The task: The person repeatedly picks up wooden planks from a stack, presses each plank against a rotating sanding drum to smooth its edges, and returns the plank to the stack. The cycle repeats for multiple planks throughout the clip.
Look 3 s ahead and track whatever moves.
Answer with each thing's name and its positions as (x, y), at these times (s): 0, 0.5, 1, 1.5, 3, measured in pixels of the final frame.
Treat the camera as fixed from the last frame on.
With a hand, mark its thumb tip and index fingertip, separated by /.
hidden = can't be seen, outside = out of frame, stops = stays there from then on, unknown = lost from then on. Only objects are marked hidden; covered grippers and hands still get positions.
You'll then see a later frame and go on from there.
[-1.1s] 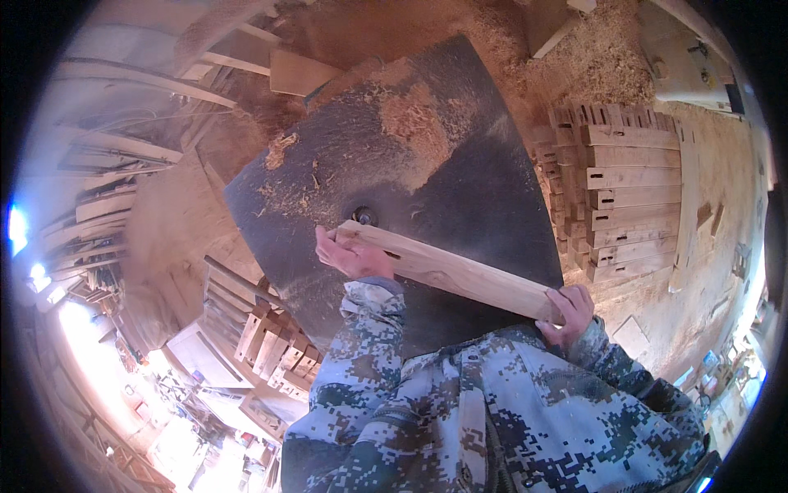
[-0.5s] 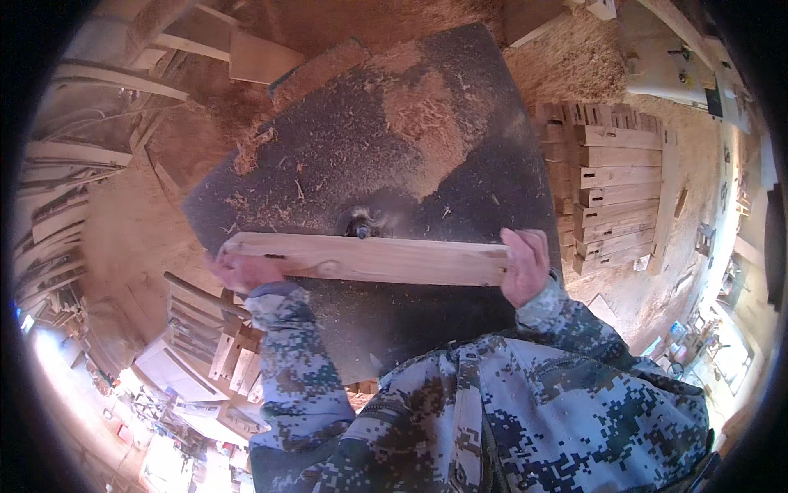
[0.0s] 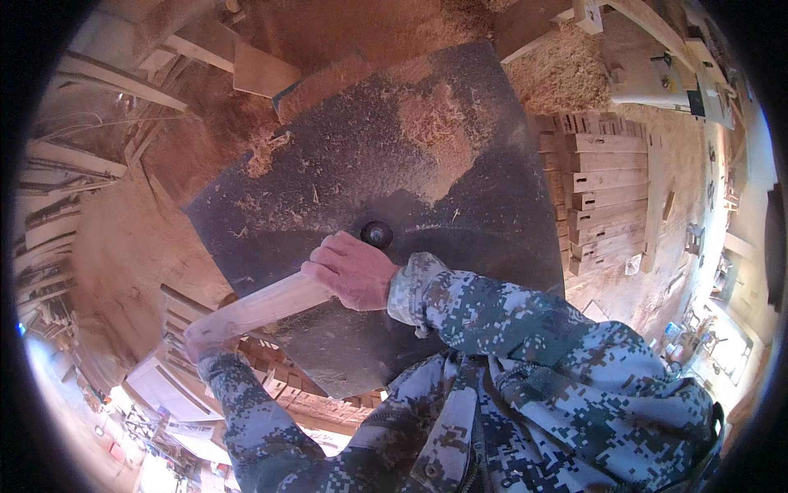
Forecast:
pale slotted wooden plank: (261, 307) (473, 295) (470, 295) (458, 279) (420, 266)
left hand: (207, 327)/(201, 323) (344, 269)/(323, 266) (354, 266)/(337, 251) (322, 266)/(300, 254) (277, 252)/(254, 263)
right hand: (334, 291)/(315, 271) (565, 287)/(566, 289) (566, 302)/(565, 311) (569, 273)/(567, 277) (555, 244)/(553, 233)

